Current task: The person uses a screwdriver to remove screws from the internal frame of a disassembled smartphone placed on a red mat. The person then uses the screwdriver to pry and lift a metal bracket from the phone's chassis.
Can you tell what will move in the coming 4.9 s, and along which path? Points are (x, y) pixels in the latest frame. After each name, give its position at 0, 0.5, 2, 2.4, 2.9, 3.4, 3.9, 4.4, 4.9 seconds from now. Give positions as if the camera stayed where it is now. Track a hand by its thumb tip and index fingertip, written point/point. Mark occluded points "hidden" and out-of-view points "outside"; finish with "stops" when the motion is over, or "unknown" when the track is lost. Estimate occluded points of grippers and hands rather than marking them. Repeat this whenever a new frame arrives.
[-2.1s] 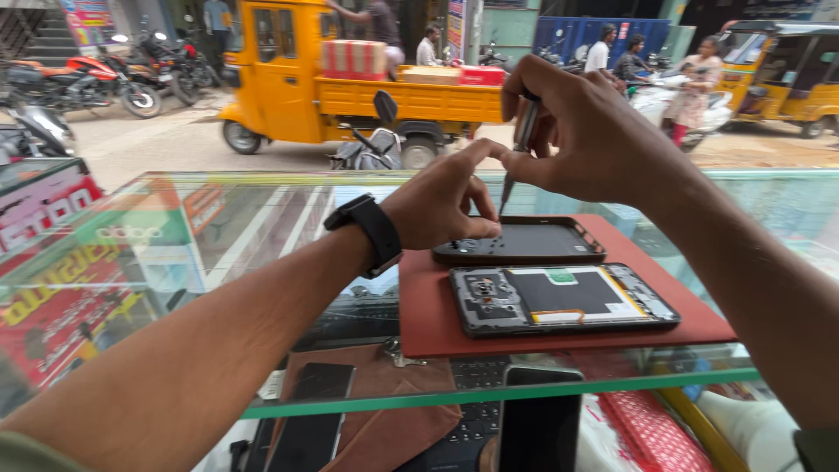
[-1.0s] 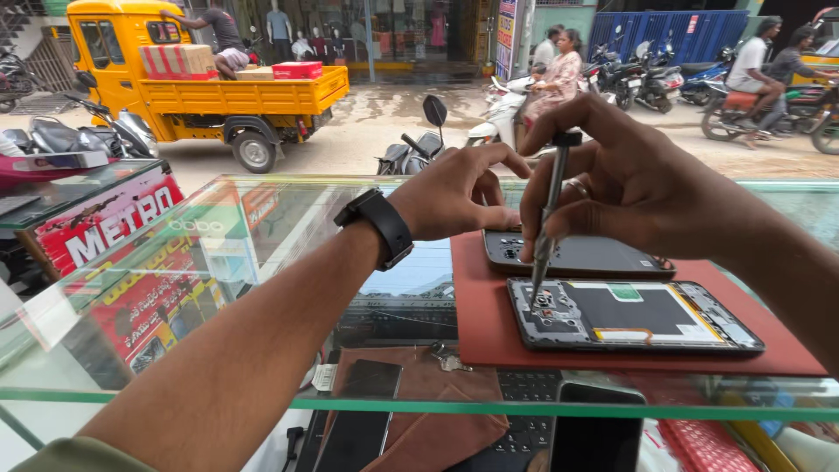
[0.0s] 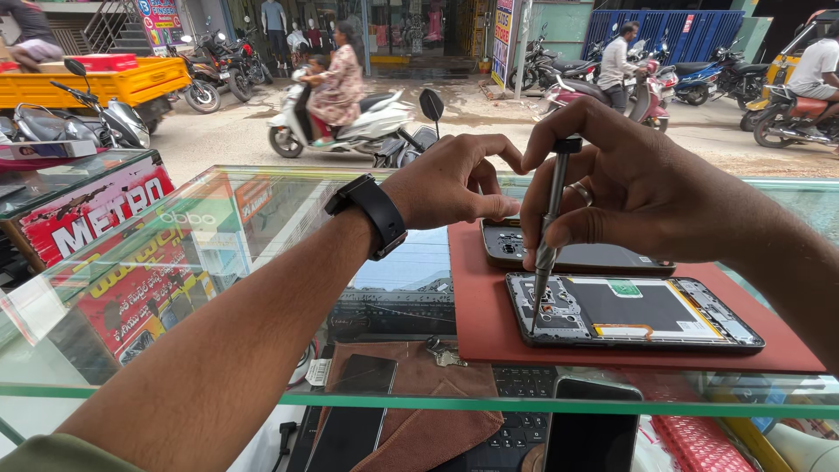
silver precision screwdriver: (549, 233) (561, 230) (564, 233) (564, 233) (582, 202) (566, 232) (566, 231) (566, 234) (560, 231)
left hand: (518, 210)/(520, 170) (517, 210)/(522, 174) (516, 210)/(523, 176) (519, 212)/(523, 178) (518, 245)/(557, 191) (521, 250)/(552, 199) stops
right hand: (554, 234)/(534, 168) (551, 251)/(562, 174) (575, 255)/(563, 185) (562, 260)/(564, 189) (593, 230)/(592, 160) (580, 250)/(574, 186) (579, 251)/(575, 188) (566, 256)/(568, 190) (560, 248)/(560, 183)

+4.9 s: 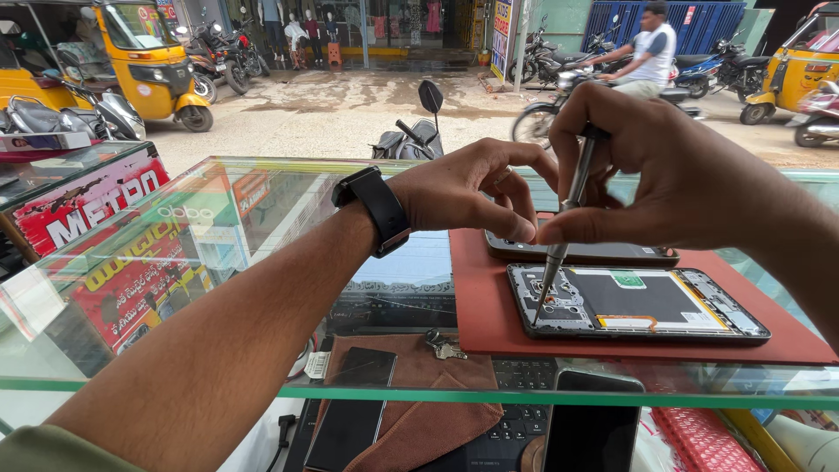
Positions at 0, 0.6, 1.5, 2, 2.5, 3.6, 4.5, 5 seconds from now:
silver precision screwdriver: (565, 223) (591, 173) (618, 137) (596, 204) (584, 224) (589, 226) (587, 227) (615, 169)
left hand: (528, 241)/(557, 192) (527, 240)/(561, 183) (564, 202)/(572, 234) (543, 178)/(548, 232) (545, 179)/(527, 241) (536, 184)/(547, 211) (536, 198)/(550, 214) (537, 200)/(559, 207)
right hand: (564, 240)/(565, 173) (593, 191)/(601, 129) (604, 151)/(628, 101) (606, 211)/(599, 149) (591, 234)/(586, 176) (581, 238)/(582, 182) (588, 246)/(590, 179) (609, 184)/(625, 125)

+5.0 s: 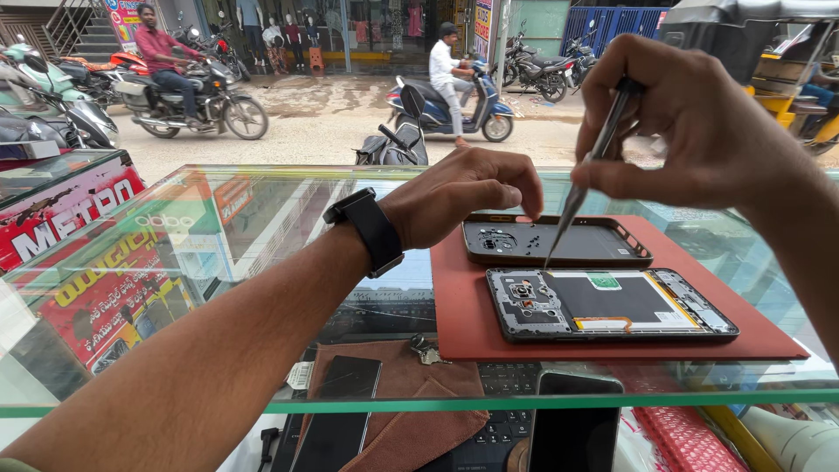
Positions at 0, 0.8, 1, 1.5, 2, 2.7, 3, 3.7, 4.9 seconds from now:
silver precision screwdriver: (589, 170) (617, 126) (599, 178) (586, 223) (604, 204) (658, 135) (656, 142) (638, 173) (725, 180)
opened smartphone with exposed internals: (608, 304) (608, 304) (608, 304) (608, 304) (608, 304) (607, 297) (616, 285) (630, 279) (584, 299)
left hand: (514, 202)/(537, 208) (541, 212)/(549, 221) (536, 199)/(536, 228) (542, 195)/(528, 240) (550, 301)/(554, 241) (530, 348)/(531, 230) (535, 345)/(544, 201) (543, 349)/(591, 178) (496, 345)/(531, 211)
right hand: (583, 185)/(597, 127) (602, 132)/(623, 86) (597, 180)/(596, 124) (583, 227)/(580, 180) (610, 202)/(596, 149) (650, 133)/(670, 81) (657, 131)/(682, 75) (630, 170)/(681, 110) (724, 163)/(770, 98)

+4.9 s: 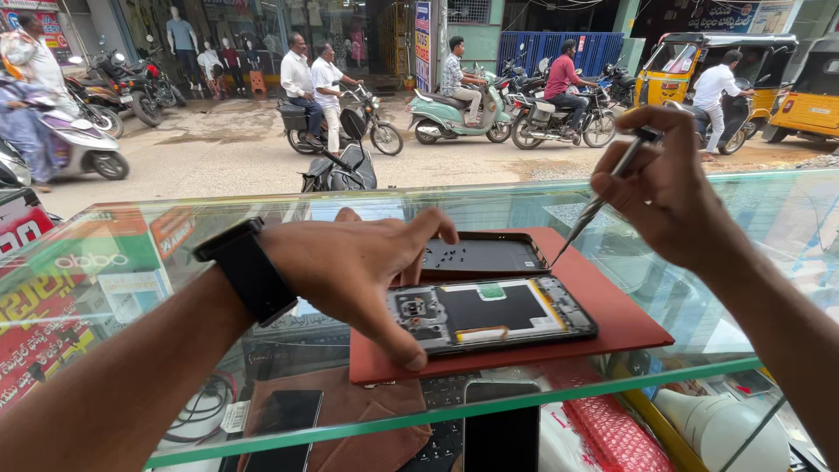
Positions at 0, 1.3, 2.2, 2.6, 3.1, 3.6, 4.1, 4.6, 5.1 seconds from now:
silver precision screwdriver: (603, 197) (575, 200) (563, 211) (558, 211) (545, 200) (537, 203) (544, 205) (547, 206) (556, 203)
opened smartphone with exposed internals: (492, 313) (450, 321) stops
left hand: (412, 366)/(445, 235) (522, 275)/(535, 232) (505, 273)/(524, 224) (506, 269)/(531, 219) (517, 271)/(525, 200) (514, 268)/(522, 185) (512, 267)/(525, 188) stops
right hand: (600, 182)/(627, 128) (568, 183)/(596, 136) (557, 199)/(581, 150) (553, 201)/(571, 152) (521, 198)/(542, 160) (529, 203)/(537, 160) (533, 208)/(549, 166) (538, 206)/(551, 165) (550, 207)/(563, 165)

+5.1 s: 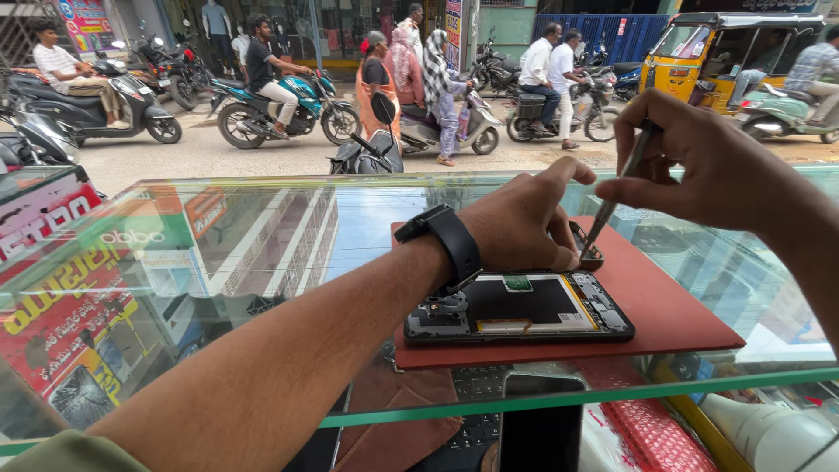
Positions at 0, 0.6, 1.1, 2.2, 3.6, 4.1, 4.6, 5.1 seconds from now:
silver precision screwdriver: (613, 195) (611, 191) (612, 202) (610, 202) (632, 208) stops
left hand: (568, 261)/(585, 181) (566, 268)/(585, 185) (514, 235)/(546, 164) (526, 239)/(537, 167) (484, 200)/(480, 150) (433, 210)/(421, 167) (420, 204)/(410, 164) (475, 195)/(475, 165)
right hand: (606, 200)/(623, 155) (604, 195)/(623, 148) (605, 204)/(615, 161) (606, 207)/(611, 162) (625, 203)/(641, 170) (613, 194)/(633, 163) (620, 212)/(633, 170) (625, 201)/(635, 165)

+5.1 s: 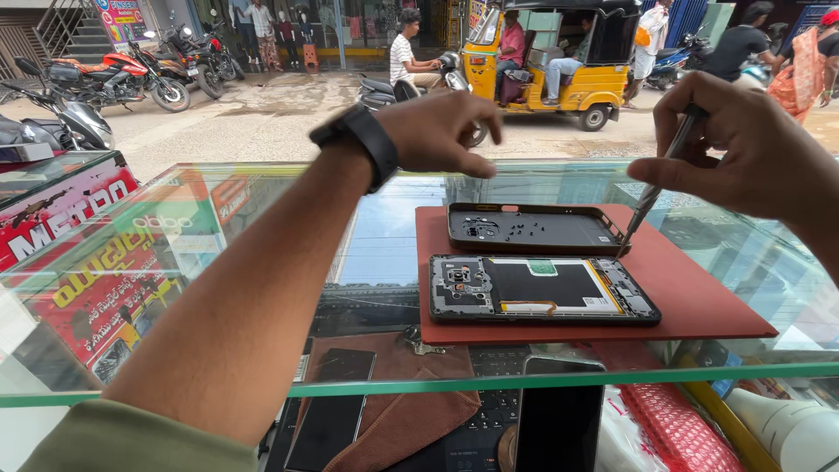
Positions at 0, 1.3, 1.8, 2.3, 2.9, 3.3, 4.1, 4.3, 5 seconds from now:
silver precision screwdriver: (657, 182) (642, 170) (645, 187) (645, 192) (653, 189) (656, 189) (654, 192) (654, 190) (663, 181)
left hand: (491, 174)/(492, 143) (594, 254)/(617, 150) (537, 207)/(564, 129) (535, 213)/(569, 142) (594, 240)/(622, 162) (596, 241)/(624, 163) (604, 238)/(602, 199) (599, 241)/(606, 199) (537, 197)/(552, 167)
right hand: (649, 179)/(661, 142) (639, 176)/(648, 120) (644, 192)/(648, 138) (626, 189)/(646, 143) (645, 185)/(658, 146) (652, 199)/(666, 152) (649, 197)/(661, 150) (643, 190)/(663, 148) (652, 169)/(673, 126)

